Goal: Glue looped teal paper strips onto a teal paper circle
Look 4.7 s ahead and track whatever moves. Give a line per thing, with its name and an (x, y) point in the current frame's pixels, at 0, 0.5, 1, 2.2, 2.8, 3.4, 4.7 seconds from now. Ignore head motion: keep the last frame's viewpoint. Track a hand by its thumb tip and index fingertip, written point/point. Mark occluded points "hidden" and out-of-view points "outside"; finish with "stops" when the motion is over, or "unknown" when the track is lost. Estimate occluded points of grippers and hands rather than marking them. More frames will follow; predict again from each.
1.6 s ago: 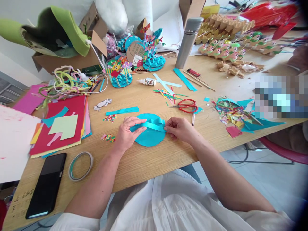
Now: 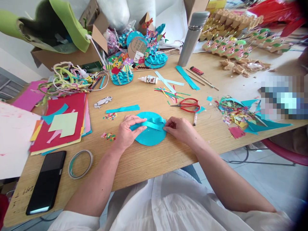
teal paper circle: (150, 130) (150, 130) (150, 130) (150, 130) (150, 130) (148, 130) (150, 121)
left hand: (146, 127)/(147, 120) (146, 127)/(147, 121) (146, 126)/(147, 121) (129, 124)/(130, 117) (130, 126)/(129, 117) (132, 126)/(131, 118) (136, 124)/(133, 114)
right hand: (164, 128)/(165, 128) (164, 129)/(166, 128) (167, 131)/(164, 132) (176, 133)/(172, 121) (171, 136)/(163, 132) (173, 137)/(162, 132) (166, 117)/(168, 122)

